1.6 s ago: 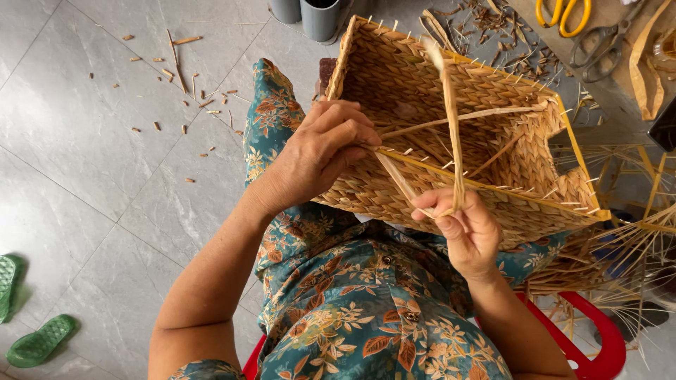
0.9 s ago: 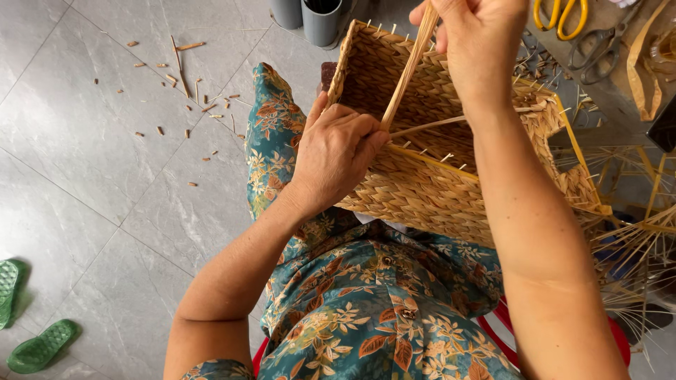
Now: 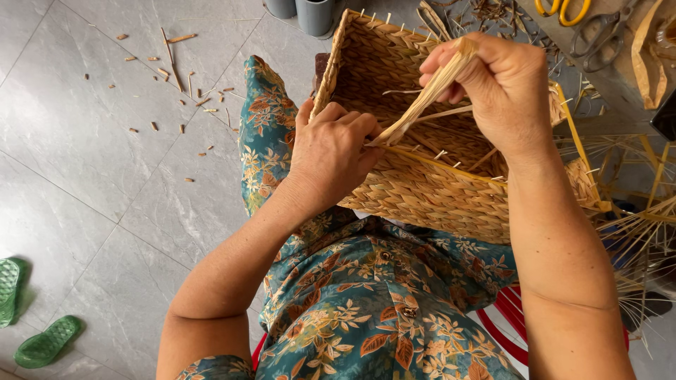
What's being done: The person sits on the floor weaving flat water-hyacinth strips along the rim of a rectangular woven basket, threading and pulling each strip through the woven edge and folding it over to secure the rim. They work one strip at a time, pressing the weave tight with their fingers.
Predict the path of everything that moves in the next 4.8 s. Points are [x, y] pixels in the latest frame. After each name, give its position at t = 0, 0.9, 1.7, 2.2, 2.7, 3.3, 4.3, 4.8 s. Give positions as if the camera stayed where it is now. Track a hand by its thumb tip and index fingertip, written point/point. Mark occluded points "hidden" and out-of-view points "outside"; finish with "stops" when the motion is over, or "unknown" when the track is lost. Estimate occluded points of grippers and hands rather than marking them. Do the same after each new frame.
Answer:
flat water-hyacinth strip: [433, 87] [402, 97] [381, 250] [422, 270] [462, 55] [434, 81] [395, 95] [384, 109]
left hand: [379, 152]/[372, 137] [376, 127]/[369, 129] [379, 124]/[363, 128] [366, 135]/[368, 132] [382, 135]/[380, 129] [381, 148]/[376, 138] [377, 152]/[375, 124] [376, 131]/[368, 130]
right hand: [455, 59]/[437, 68] [399, 152]/[405, 138] [382, 198]/[369, 183] [389, 238]/[382, 223] [472, 39]/[468, 43] [459, 33]/[444, 43] [408, 64]/[397, 79] [384, 165]/[388, 155]

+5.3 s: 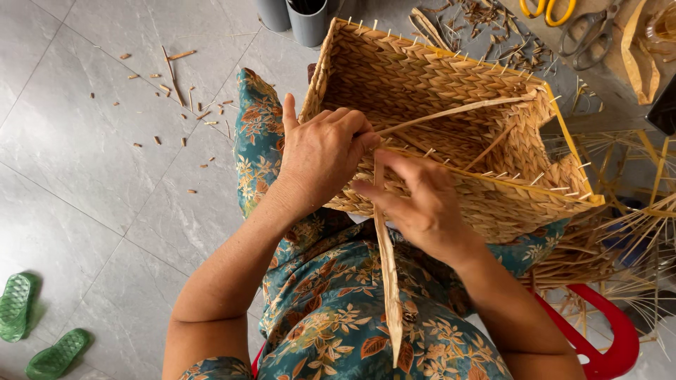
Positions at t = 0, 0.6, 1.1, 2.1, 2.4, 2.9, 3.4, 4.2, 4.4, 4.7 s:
flat water-hyacinth strip: [388, 259] [437, 268] [408, 47] [400, 105] [397, 109] [403, 240] [481, 242] [420, 67] [429, 85] [419, 91]
left hand: [375, 135]/[363, 135] [369, 154]/[382, 137] [387, 132]/[381, 133] [383, 158]/[372, 134] [381, 137]/[372, 137] [382, 134]/[364, 139] [373, 150]/[378, 142] [392, 154]/[388, 136] [389, 154]/[385, 143] [383, 155]/[377, 141]
right hand: [382, 202]/[369, 190] [404, 199]/[388, 192] [425, 4]/[419, 2] [409, 79]/[395, 90] [417, 140]/[427, 114] [415, 308]/[410, 296] [426, 208]/[416, 196] [432, 22]/[434, 22] [459, 51]/[457, 42] [430, 60]/[417, 63]

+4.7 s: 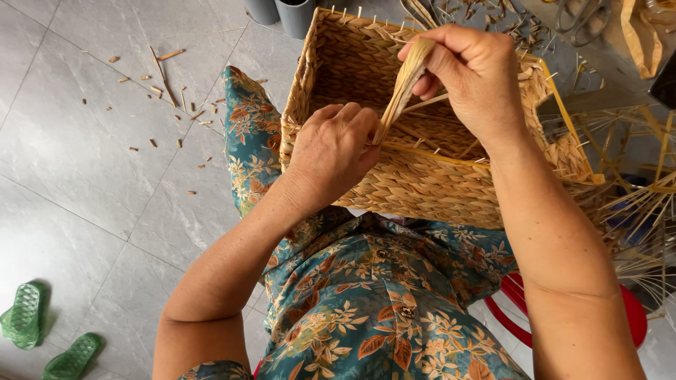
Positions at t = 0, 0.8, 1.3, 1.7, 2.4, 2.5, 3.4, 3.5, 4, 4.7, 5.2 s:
flat water-hyacinth strip: [408, 79] [390, 105] [388, 100] [404, 230] [423, 247] [458, 183] [412, 96] [408, 101] [402, 116] [395, 163] [465, 173]
left hand: [375, 147]/[368, 133] [375, 147]/[368, 135] [379, 136]/[370, 130] [380, 133]/[367, 131] [362, 144]/[376, 137] [373, 146]/[378, 134] [388, 150]/[376, 137] [387, 150]/[376, 137] [381, 145]/[376, 132] [384, 129]/[369, 132] [379, 132]/[368, 124]
right hand: [418, 46]/[404, 50] [398, 80]/[383, 94] [385, 165]/[390, 156] [423, 235]/[407, 223] [396, 217]/[389, 203] [404, 155]/[403, 153] [417, 71]/[406, 73] [411, 78]/[401, 81] [407, 104]/[395, 102] [402, 219]/[412, 216] [450, 178]/[448, 171]

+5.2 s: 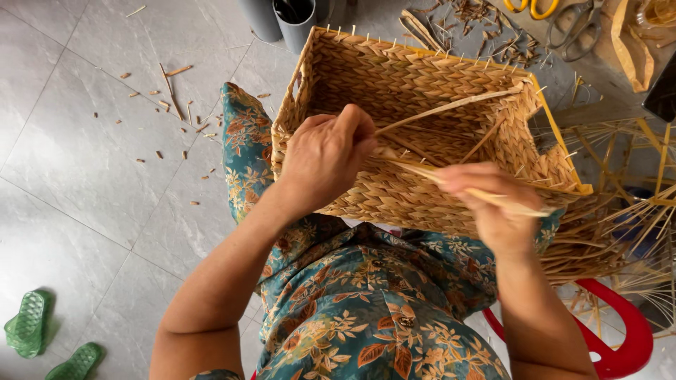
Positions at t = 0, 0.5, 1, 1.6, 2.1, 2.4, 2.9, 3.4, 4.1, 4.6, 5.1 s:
flat water-hyacinth strip: [459, 185] [390, 253] [418, 86] [397, 130] [397, 148] [392, 182] [400, 218] [450, 165] [427, 116] [417, 129] [407, 149]
left hand: [375, 144]/[365, 137] [367, 165]/[386, 152] [389, 152]/[383, 142] [388, 160]/[375, 145] [385, 153]/[376, 151] [386, 153]/[375, 151] [382, 147]/[378, 141] [396, 162]/[394, 154] [400, 160]/[396, 152] [397, 165]/[389, 153] [394, 164]/[388, 141]
right hand: [446, 190]/[442, 183] [380, 244]/[374, 228] [433, 47]/[424, 46] [405, 104]/[393, 107] [411, 166]/[418, 139] [398, 236]/[402, 231] [400, 203]/[394, 198] [426, 156]/[427, 147] [433, 94]/[423, 92] [422, 112]/[412, 112] [406, 148]/[397, 142]

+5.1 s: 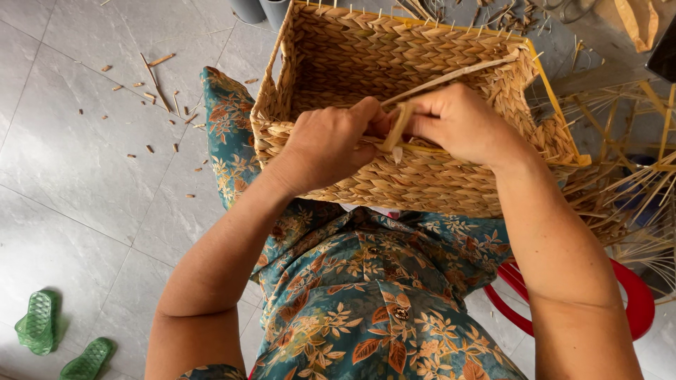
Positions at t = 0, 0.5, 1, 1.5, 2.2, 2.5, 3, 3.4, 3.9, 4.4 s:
flat water-hyacinth strip: [398, 129] [392, 132] [406, 195] [384, 220] [406, 108] [404, 114] [399, 122] [401, 131] [409, 197] [413, 182]
left hand: [385, 146]/[377, 122] [381, 131]/[370, 132] [387, 129]/[369, 128] [385, 152]/[388, 143] [393, 152]/[381, 137] [390, 154]/[380, 132] [386, 158]/[381, 123] [394, 138]/[378, 134] [395, 139]/[375, 135] [393, 160]/[401, 142]
right hand: [397, 127]/[387, 122] [400, 167]/[404, 165] [404, 181]/[398, 171] [379, 217]/[373, 206] [420, 89]/[408, 81] [413, 94]/[401, 91] [402, 109]/[390, 109] [418, 153]/[425, 134] [429, 209]/[426, 199] [407, 181]/[400, 175]

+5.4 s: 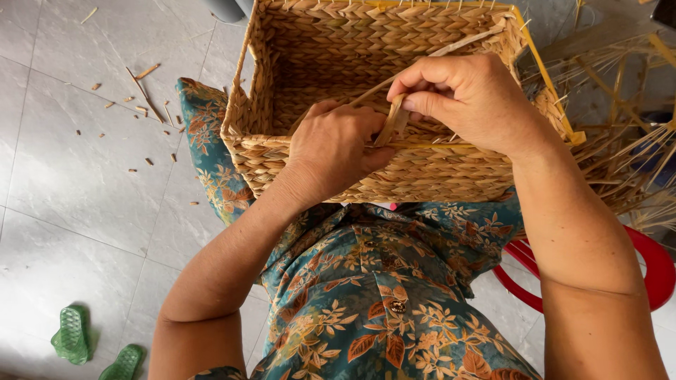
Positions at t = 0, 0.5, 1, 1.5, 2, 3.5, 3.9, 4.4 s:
flat water-hyacinth strip: [394, 116] [387, 128] [384, 127] [411, 171] [404, 133] [390, 132] stops
left hand: [390, 156]/[376, 138] [386, 154]/[369, 120] [374, 131]/[370, 127] [381, 139]/[372, 131] [396, 159]/[390, 145] [384, 145]/[371, 132] [382, 159]/[372, 139] [388, 141]/[377, 133]
right hand: [409, 102]/[399, 92] [394, 121]/[384, 115] [391, 157]/[394, 142] [430, 195]/[440, 197] [413, 98]/[420, 95] [387, 133]/[385, 126] [393, 136]/[385, 130] [399, 141]/[393, 133]

